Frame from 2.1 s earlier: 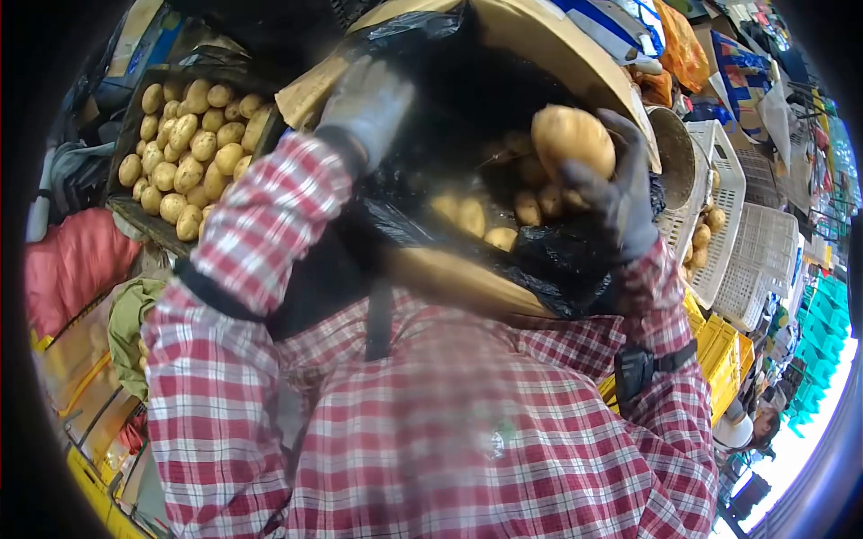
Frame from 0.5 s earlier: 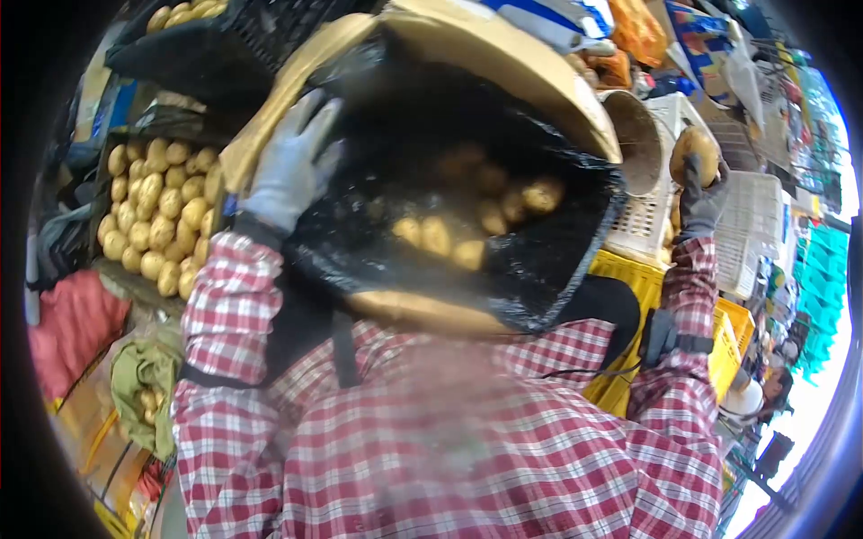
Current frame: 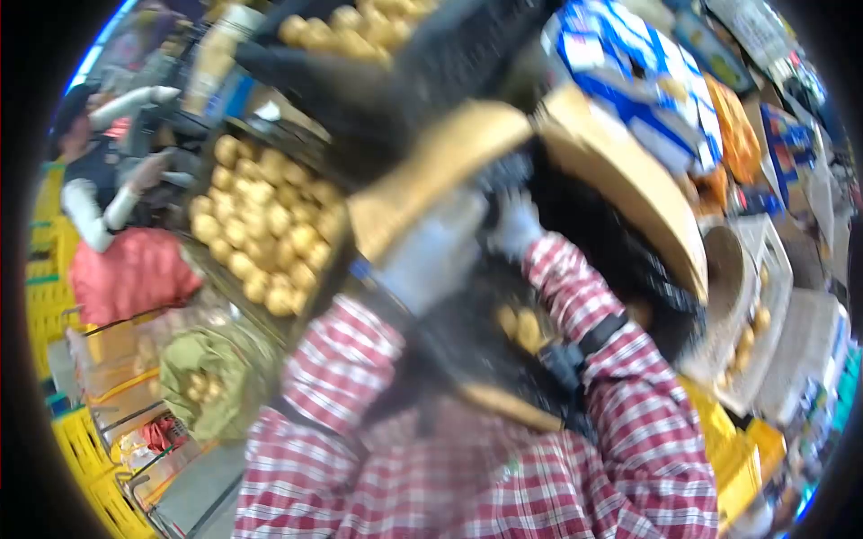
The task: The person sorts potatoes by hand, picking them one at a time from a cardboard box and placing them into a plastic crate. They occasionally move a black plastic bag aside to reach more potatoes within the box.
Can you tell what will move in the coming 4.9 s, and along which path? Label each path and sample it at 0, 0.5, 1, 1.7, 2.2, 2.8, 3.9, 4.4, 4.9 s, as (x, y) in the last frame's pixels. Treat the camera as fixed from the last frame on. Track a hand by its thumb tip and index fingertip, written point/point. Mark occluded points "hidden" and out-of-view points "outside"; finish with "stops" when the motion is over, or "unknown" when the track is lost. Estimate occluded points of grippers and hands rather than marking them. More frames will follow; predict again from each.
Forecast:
black plastic bag: (539, 290) (565, 301) (552, 303) (519, 307) (494, 286) (532, 298) (497, 309) (482, 336) (578, 330)
long pale potato: hidden hidden hidden hidden hidden hidden (526, 251) (608, 284) (606, 352)
left hand: (472, 247)/(483, 204) (477, 273)/(487, 212) (499, 315)/(504, 301) (468, 347)/(453, 336) (418, 231)/(432, 219) (510, 366)/(492, 371) (449, 335)/(430, 326) (307, 206)/(274, 172) (578, 340)/(592, 302)
right hand: (481, 237)/(504, 187) (521, 274)/(513, 269) (477, 248)/(477, 212) (486, 247)/(475, 216) (534, 163)/(529, 146) (523, 215)/(511, 205) (521, 258)/(526, 246) (651, 289)/(610, 267) (623, 380)/(638, 315)

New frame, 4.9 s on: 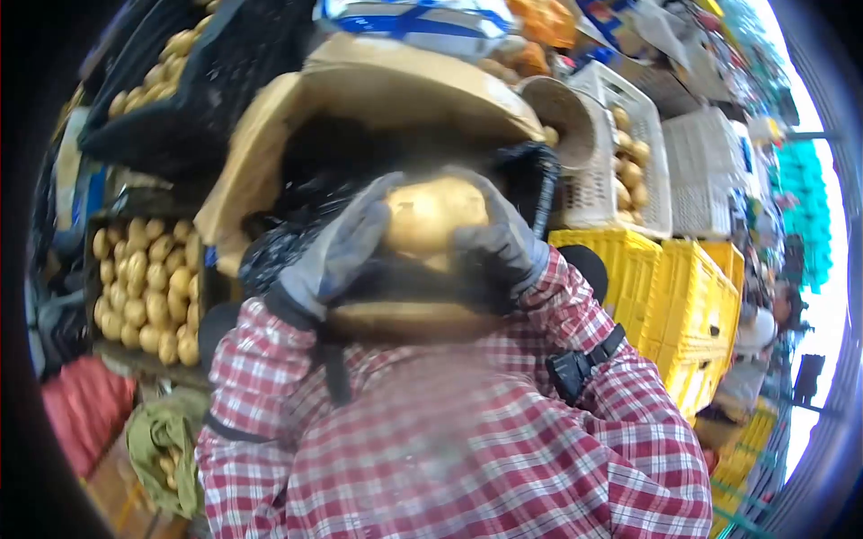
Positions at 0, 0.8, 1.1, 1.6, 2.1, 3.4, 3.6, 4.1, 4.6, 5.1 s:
black plastic bag: (391, 209) (382, 263) (368, 258) (365, 259) (368, 247) (368, 251) (382, 251) (355, 235) (335, 224) (295, 236)
oval potato with dark patches: hidden hidden hidden hidden hidden (356, 215) (356, 215) (357, 218) (376, 129) (370, 216)
left hand: (388, 214)/(398, 180) (329, 226)/(334, 210) (311, 245)/(304, 233) (312, 266)/(303, 265) (320, 264)/(311, 266) (326, 281)/(321, 274) (329, 289)/(329, 285) (332, 282)/(334, 284) (241, 207)/(237, 185) (339, 197)/(370, 200)
right hand: (464, 230)/(456, 172) (373, 237)/(365, 229) (341, 181)/(349, 166) (363, 203)/(347, 199) (345, 94)/(342, 98) (364, 233)/(358, 211) (353, 198)/(360, 202) (353, 231)/(360, 217) (394, 127)/(387, 104) (378, 240)/(373, 183)

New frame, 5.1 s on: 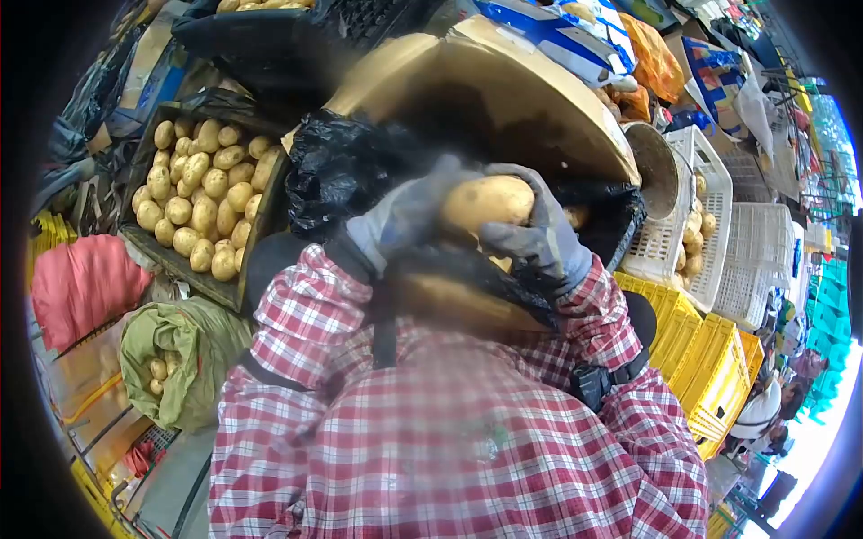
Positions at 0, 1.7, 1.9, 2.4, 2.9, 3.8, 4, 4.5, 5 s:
black plastic bag: (391, 182) (391, 182) (391, 182) (391, 182) (391, 182) (391, 182) (451, 246) (449, 213) (439, 221)
oval potato with dark patches: (488, 203) (482, 201) (479, 207) (482, 209) (435, 206) hidden hidden hidden hidden
left hand: (458, 174)/(479, 187) (485, 212)/(479, 173) (487, 226)/(484, 177) (480, 237)/(483, 181) (412, 179)/(435, 165) (266, 170)/(290, 158) (442, 236)/(445, 217) (368, 145)/(367, 134) (409, 162)/(415, 166)
right hand: (485, 227)/(492, 173) (501, 180)/(494, 166) (475, 208)/(492, 174) (518, 209)/(501, 186) (494, 184)/(479, 177) (471, 236)/(472, 232) (460, 136)/(473, 123) (479, 197)/(472, 188) (476, 194)/(473, 184)

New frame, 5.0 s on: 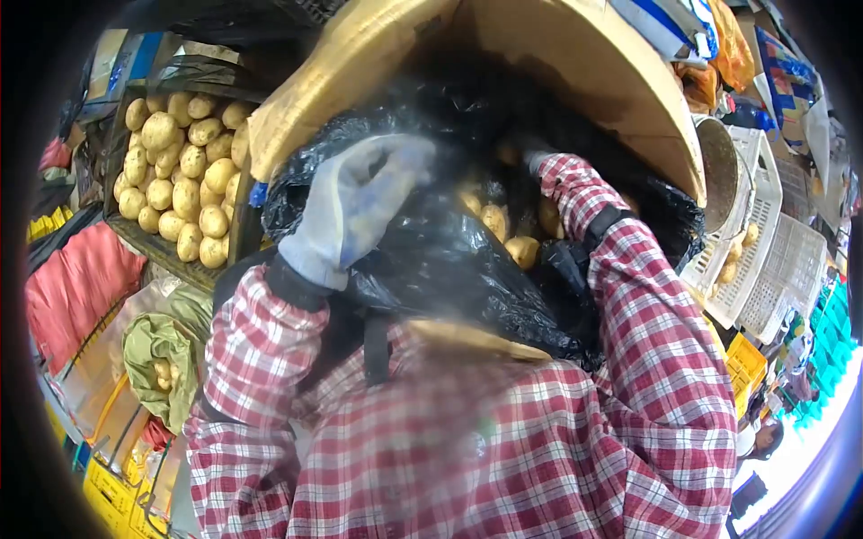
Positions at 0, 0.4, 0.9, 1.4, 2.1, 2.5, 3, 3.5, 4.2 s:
black plastic bag: (458, 229) (453, 222) (487, 241) (457, 233) (426, 274) (468, 242) (448, 255) (510, 244) (456, 257)
round blemished potato: (508, 152) (495, 152) (619, 188) (500, 194) (426, 226) (462, 216) (517, 203) (759, 238) hidden
left hand: (419, 159)/(428, 156) (420, 145)/(428, 147) (441, 160)/(442, 146) (409, 213)/(411, 207) (362, 193)/(378, 175) (457, 230)/(446, 204) (371, 136)/(372, 99) (406, 183)/(399, 168) (376, 121)/(367, 71)
right hand: (504, 159)/(500, 145) (494, 155)/(491, 144) (615, 218)/(599, 170) (513, 191)/(495, 178) (439, 214)/(412, 208) (458, 200)/(407, 189) (569, 177)/(493, 174) (777, 282)/(766, 209) (503, 210)/(494, 184)

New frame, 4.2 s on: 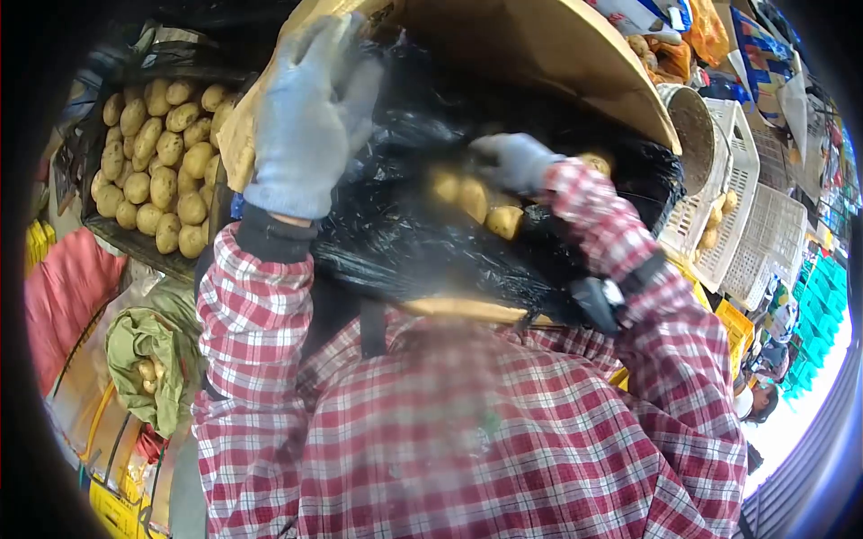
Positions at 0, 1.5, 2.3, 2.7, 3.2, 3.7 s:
black plastic bag: (445, 209) (489, 212) (462, 200) (451, 192) (446, 214) (467, 215)
small speckled potato: hidden hidden hidden (487, 132) (499, 134) (521, 140)
left hand: (367, 70)/(360, 25) (477, 226)/(496, 185) (401, 103)/(394, 68) (405, 91)/(397, 59) (383, 152)/(379, 113) (417, 147)/(428, 130)
right hand: (485, 172)/(474, 148) (585, 140)/(527, 130) (489, 144)/(484, 131) (484, 130)/(482, 120) (467, 128)/(469, 118) (553, 118)/(500, 114)

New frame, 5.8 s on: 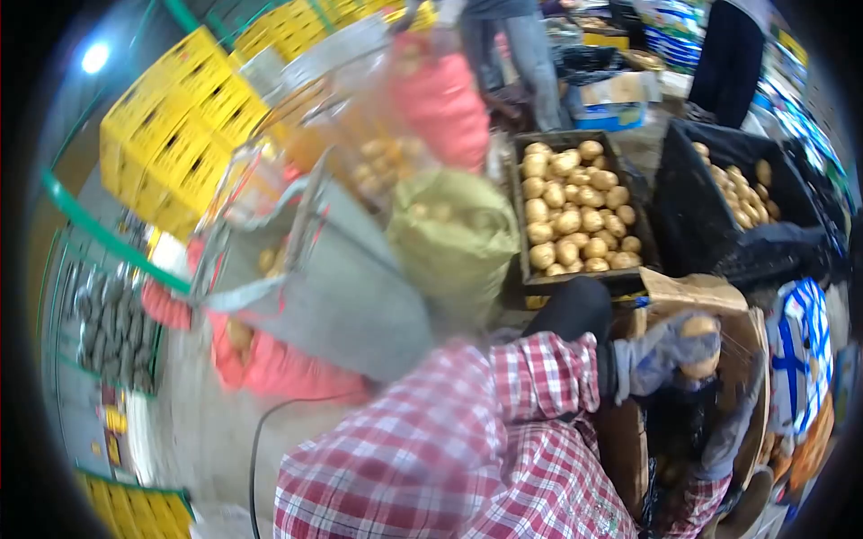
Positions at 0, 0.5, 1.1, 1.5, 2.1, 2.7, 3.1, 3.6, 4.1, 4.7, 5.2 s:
black plastic bag: (674, 438) (674, 438) (643, 424) (659, 401) (654, 418) stops
large scuffed potato: (711, 463) (711, 463) (711, 463) (711, 463) (724, 426) (726, 529) hidden hidden hidden hidden hidden
large smooth yellow potato: hidden hidden hidden hidden hidden (671, 464) (671, 464) hidden hidden (665, 427) (676, 448)
left hand: (705, 349)/(717, 333) (315, 165)/(375, 109) (657, 363)/(668, 359) (728, 330)/(735, 329) (698, 369)/(693, 373) (678, 394)/(683, 394) (692, 376)/(699, 373) (702, 368)/(704, 366) (700, 357)/(701, 357) (702, 398)/(712, 384) (706, 408)/(722, 398)
right hand: (749, 387)/(758, 355) (709, 401)/(727, 376) (680, 443)/(682, 440) (702, 447)/(706, 438) (739, 428)/(727, 414) (737, 531)/(739, 528) (739, 477)/(750, 472) (670, 445)/(674, 432) (665, 440)/(675, 422) (699, 413)/(731, 402) (736, 457)/(734, 438)

